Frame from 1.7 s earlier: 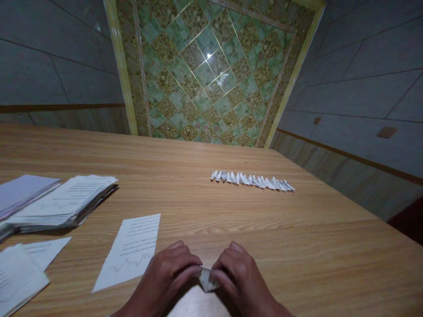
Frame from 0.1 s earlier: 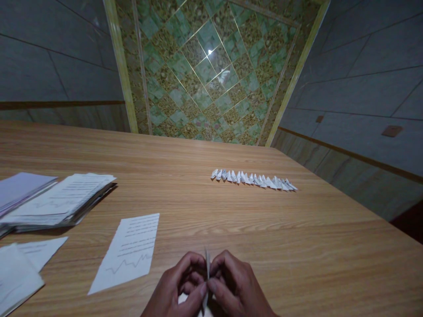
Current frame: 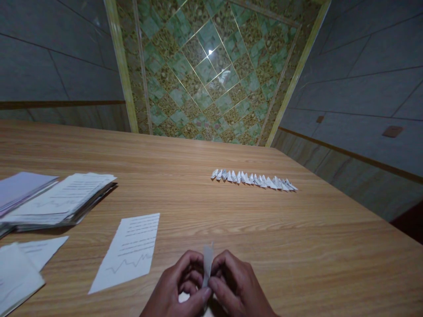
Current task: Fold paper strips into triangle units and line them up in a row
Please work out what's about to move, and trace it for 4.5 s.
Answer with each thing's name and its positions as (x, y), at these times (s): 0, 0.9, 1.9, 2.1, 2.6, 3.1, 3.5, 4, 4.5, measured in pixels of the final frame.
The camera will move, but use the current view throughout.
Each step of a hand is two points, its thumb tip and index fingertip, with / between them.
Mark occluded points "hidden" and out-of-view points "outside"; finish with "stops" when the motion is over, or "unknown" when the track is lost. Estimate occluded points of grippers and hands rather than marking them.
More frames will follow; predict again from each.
small folded white paper: (208, 273) (206, 275) (207, 278) (207, 278) (200, 282) (201, 284) (200, 279) (201, 281) (203, 282)
left hand: (214, 289)/(208, 278) (210, 290)/(201, 286) (195, 257)/(196, 257) (199, 263)/(202, 269) (203, 266)/(199, 271) (199, 267)/(203, 273) (206, 273)/(198, 266) (205, 270)/(198, 275) (204, 272)/(203, 279)
right hand: (211, 284)/(212, 283) (213, 283)/(213, 279) (211, 277)/(210, 286) (213, 275)/(213, 285) (206, 278)/(209, 282) (207, 282)/(203, 284) (206, 282)/(207, 284) (209, 277)/(212, 284) (212, 280)/(202, 283)

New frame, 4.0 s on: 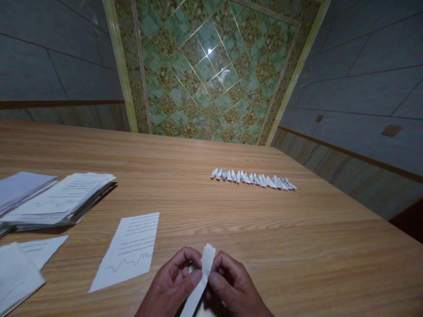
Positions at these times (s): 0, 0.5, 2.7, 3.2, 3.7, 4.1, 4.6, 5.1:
small folded white paper: (201, 279) (202, 280) (201, 284) (196, 286) (201, 277) (203, 285) (210, 275) (205, 264)
left hand: (205, 268)/(198, 273) (203, 270)/(202, 277) (201, 277)/(199, 284) unknown
right hand: (209, 275)/(211, 283) (211, 278)/(201, 282) (214, 283)/(206, 285) (205, 289)/(201, 285) (207, 275)/(208, 277) (206, 274)/(209, 269) (220, 256)/(219, 269) (208, 287)/(201, 287)

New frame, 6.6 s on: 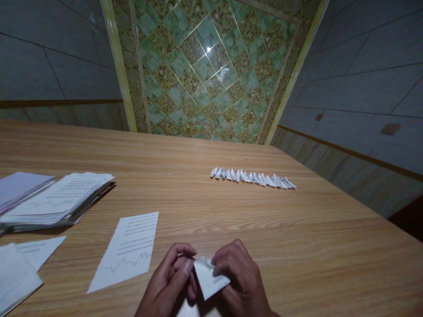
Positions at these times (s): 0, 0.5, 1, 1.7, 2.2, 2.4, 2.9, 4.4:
small folded white paper: (210, 278) (211, 279) (213, 291) (213, 294) (213, 294) (213, 292) (213, 293) (206, 279)
left hand: (193, 257)/(195, 261) (207, 276)/(197, 280) (203, 281)/(201, 284) (203, 279)/(205, 285) (202, 282)/(203, 293) (201, 284)/(202, 296) (207, 282)/(203, 292) (201, 278)/(204, 281)
right hand: (215, 271)/(216, 281) (219, 259)/(215, 255) (214, 265)/(213, 261) (213, 267)/(213, 269) (213, 267)/(211, 270) (206, 281)/(208, 268) (202, 291)/(205, 258) (206, 282)/(209, 288)

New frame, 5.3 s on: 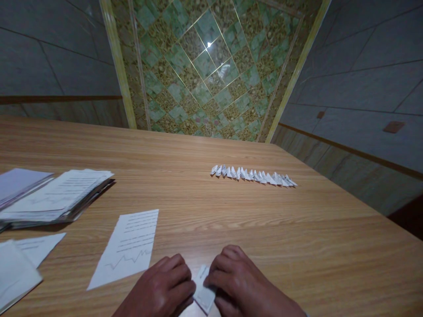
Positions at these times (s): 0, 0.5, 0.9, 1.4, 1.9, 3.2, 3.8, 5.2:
small folded white paper: (204, 290) (204, 290) (204, 290) (204, 289) (206, 287) (205, 287) (203, 280) (205, 276)
left hand: (195, 287)/(189, 301) (195, 290)/(189, 298) (192, 278)/(189, 290) (185, 277)/(189, 284) (193, 275)/(204, 276) (189, 278)/(199, 270) (197, 280)/(202, 268) (193, 278)/(198, 261)
right hand: (214, 296)/(210, 300) (210, 285)/(212, 294) (216, 273)/(206, 274) (214, 270)/(204, 268) (223, 275)/(215, 260) (217, 285)/(222, 293) (209, 282)/(209, 278) (209, 272)/(210, 280)

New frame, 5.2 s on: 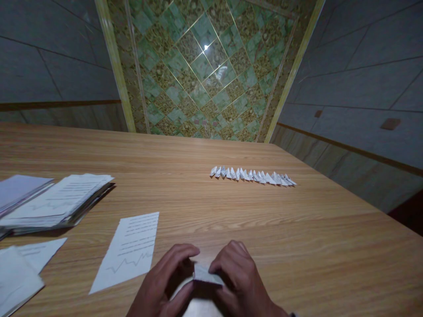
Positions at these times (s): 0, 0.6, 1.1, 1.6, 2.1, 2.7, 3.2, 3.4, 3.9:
small folded white paper: (206, 276) (203, 285) (203, 280) (200, 279) (200, 278) (204, 273) (200, 274) (197, 278) (202, 286)
left hand: (194, 280)/(198, 263) (188, 293)/(196, 294) (196, 287)/(194, 298) (192, 282)/(192, 294) (191, 281)/(192, 289) (201, 284)/(204, 288) (191, 276)/(199, 287) (194, 275)/(196, 286) (199, 283)/(201, 295)
right hand: (210, 273)/(211, 280) (205, 277)/(213, 286) (211, 280)/(211, 288) (209, 272)/(208, 276) (207, 270)/(208, 274) (212, 263)/(208, 268) (202, 279)/(204, 276) (199, 276)/(205, 281) (202, 289)/(204, 297)

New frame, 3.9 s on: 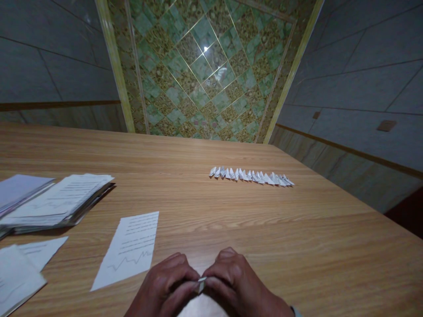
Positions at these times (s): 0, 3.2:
right hand: (201, 286)/(203, 294) (200, 278)/(207, 276)

